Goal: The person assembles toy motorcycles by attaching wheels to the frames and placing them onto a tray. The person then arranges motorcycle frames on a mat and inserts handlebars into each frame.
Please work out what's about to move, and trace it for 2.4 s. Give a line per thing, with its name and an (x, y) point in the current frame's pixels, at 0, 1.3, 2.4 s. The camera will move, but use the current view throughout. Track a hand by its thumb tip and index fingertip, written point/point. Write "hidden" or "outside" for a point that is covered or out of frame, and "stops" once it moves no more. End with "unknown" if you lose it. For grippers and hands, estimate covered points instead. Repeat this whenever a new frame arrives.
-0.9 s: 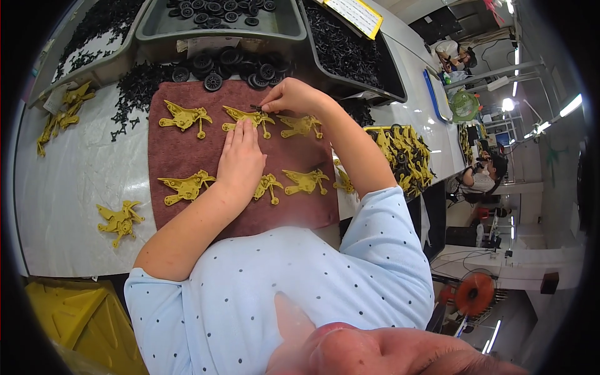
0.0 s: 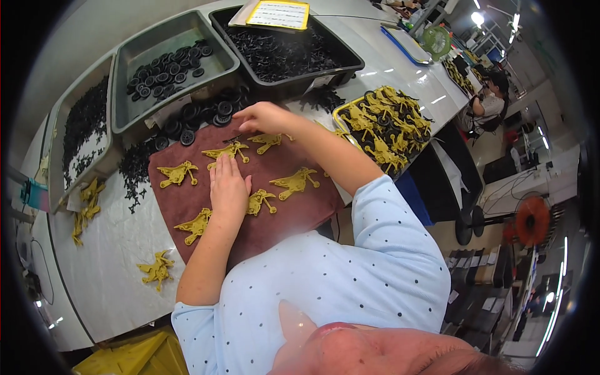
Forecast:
small black toy handlebar: hidden (259, 171) (256, 188)
left hand: (247, 177)/(231, 157) (261, 219)/(257, 205) (262, 217)/(258, 202)
right hand: (245, 129)/(240, 122) (266, 175)/(261, 173) (263, 186)/(262, 182)

